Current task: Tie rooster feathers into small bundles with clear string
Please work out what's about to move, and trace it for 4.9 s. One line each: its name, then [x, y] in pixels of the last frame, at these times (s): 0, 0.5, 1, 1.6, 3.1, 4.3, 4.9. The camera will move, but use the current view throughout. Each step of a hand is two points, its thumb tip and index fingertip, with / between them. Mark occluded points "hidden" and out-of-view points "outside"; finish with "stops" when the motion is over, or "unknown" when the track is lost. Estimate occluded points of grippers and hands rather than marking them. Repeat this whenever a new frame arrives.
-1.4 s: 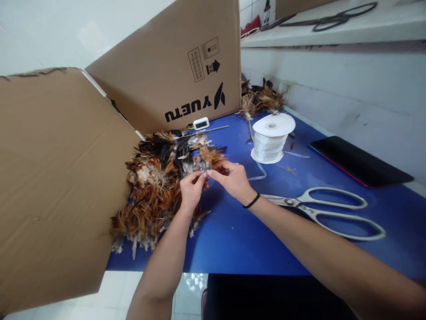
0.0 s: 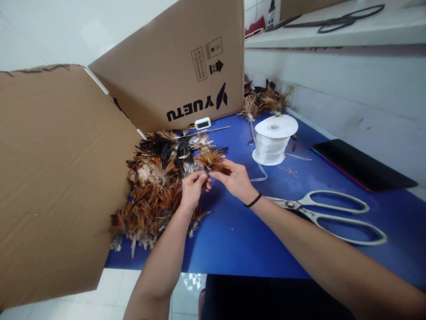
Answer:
brown rooster feather bundle: [210, 162] [209, 163] [224, 177] [228, 174] [224, 162] [223, 164] [210, 159]
left hand: [208, 173]/[210, 180] [208, 176]/[208, 181] [216, 184]/[217, 190] [218, 184]/[221, 189] [213, 178]/[218, 182] [216, 178]/[220, 182] [208, 174]/[211, 177]
right hand: [210, 173]/[211, 172] [209, 174]/[210, 174] [215, 186]/[216, 186] [218, 183]/[219, 187] [223, 174]/[226, 172] [226, 171]/[228, 174] [221, 176]/[224, 177]

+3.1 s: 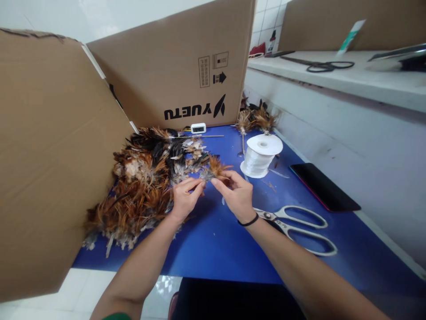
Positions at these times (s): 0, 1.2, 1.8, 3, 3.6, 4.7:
brown rooster feather bundle: [216, 169] [215, 171] [204, 164] [229, 201] [254, 196] [230, 174]
left hand: [204, 183]/[207, 187] [207, 183]/[209, 187] [200, 179]/[202, 181] [218, 205]/[214, 214] [239, 200]/[242, 205] [226, 187]/[228, 192]
right hand: [214, 180]/[217, 179] [217, 178]/[218, 180] [212, 182]/[214, 183] [248, 209]/[237, 203] [242, 202]/[241, 205] [235, 211]/[228, 209]

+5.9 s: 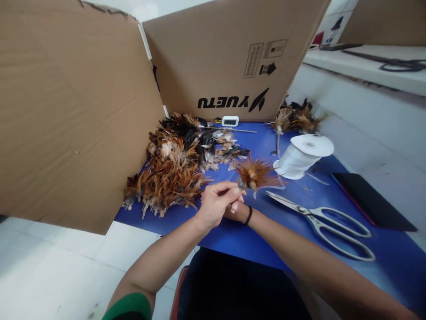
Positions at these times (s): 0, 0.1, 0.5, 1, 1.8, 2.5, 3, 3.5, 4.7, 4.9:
brown rooster feather bundle: [252, 174] [256, 162] [245, 158] [263, 172] [265, 172] [264, 171] [262, 175] [265, 180] [260, 173] [262, 172]
left hand: [243, 187]/[243, 195] [250, 177]/[250, 183] [243, 168]/[244, 173] [254, 177]/[253, 185] [254, 181]/[254, 185] [256, 178]/[254, 186] [253, 180]/[251, 190] [256, 181]/[255, 190] [255, 182]/[251, 188] [254, 182]/[251, 188]

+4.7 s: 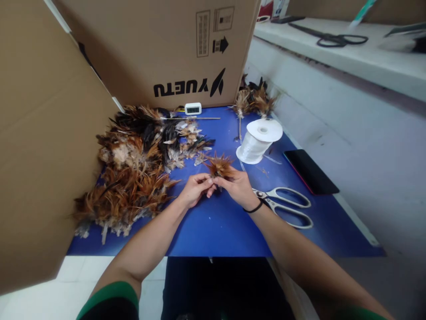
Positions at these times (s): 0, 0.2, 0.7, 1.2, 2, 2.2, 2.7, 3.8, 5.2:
brown rooster feather bundle: [219, 169] [220, 168] [217, 167] [212, 162] [216, 165] [216, 164] [216, 166] [217, 165] [209, 159]
left hand: [215, 180]/[214, 185] [214, 180]/[214, 185] [215, 179]/[215, 185] [211, 174]/[210, 182] [212, 176]/[211, 183] [212, 176]/[210, 183] [212, 176]/[212, 184] [214, 178]/[213, 185] [209, 172]/[209, 178]
right hand: [213, 178]/[214, 181] [214, 177]/[216, 183] [213, 177]/[220, 187] [212, 176]/[217, 174] [213, 178]/[218, 175] [212, 177]/[219, 176] [211, 178]/[217, 176] [214, 176]/[215, 172] [213, 178]/[215, 182]

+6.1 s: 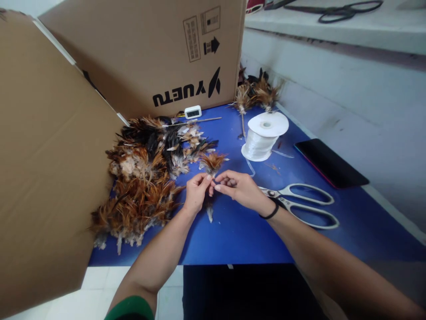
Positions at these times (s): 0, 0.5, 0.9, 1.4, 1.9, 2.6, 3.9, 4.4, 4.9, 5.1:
brown rooster feather bundle: [212, 164] [223, 172] [226, 171] [228, 167] [228, 168] [224, 170] [222, 169] [222, 168] [201, 157] [201, 157]
left hand: [212, 175]/[213, 181] [219, 184]/[218, 192] [220, 184]/[221, 191] [221, 186]/[222, 191] [219, 184]/[223, 190] [218, 182]/[219, 188] [217, 180]/[218, 185] [216, 180]/[218, 185] [203, 172]/[203, 174] [203, 172]/[204, 174]
right hand: [216, 187]/[217, 185] [216, 185]/[226, 191] [219, 183]/[224, 189] [219, 181]/[222, 187] [219, 180]/[223, 189] [216, 183]/[221, 185] [222, 177]/[222, 179] [218, 180]/[221, 180] [214, 198]/[208, 199] [205, 201]/[208, 196]

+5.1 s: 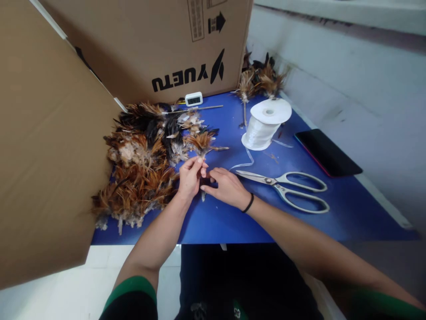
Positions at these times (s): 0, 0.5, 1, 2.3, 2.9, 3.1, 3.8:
brown rooster feather bundle: [201, 144] [197, 143] [210, 148] [210, 153] [209, 153] [207, 152] [214, 154]
left hand: [203, 158]/[203, 161] [198, 157]/[199, 159] [208, 160]/[210, 165] [205, 161]/[207, 166] [206, 161]/[208, 167] [205, 161]/[206, 167] [211, 165]/[210, 170]
right hand: [203, 188]/[207, 183] [213, 179]/[210, 177] [210, 160]/[211, 163] [218, 162]/[217, 160] [217, 163]/[218, 164] stops

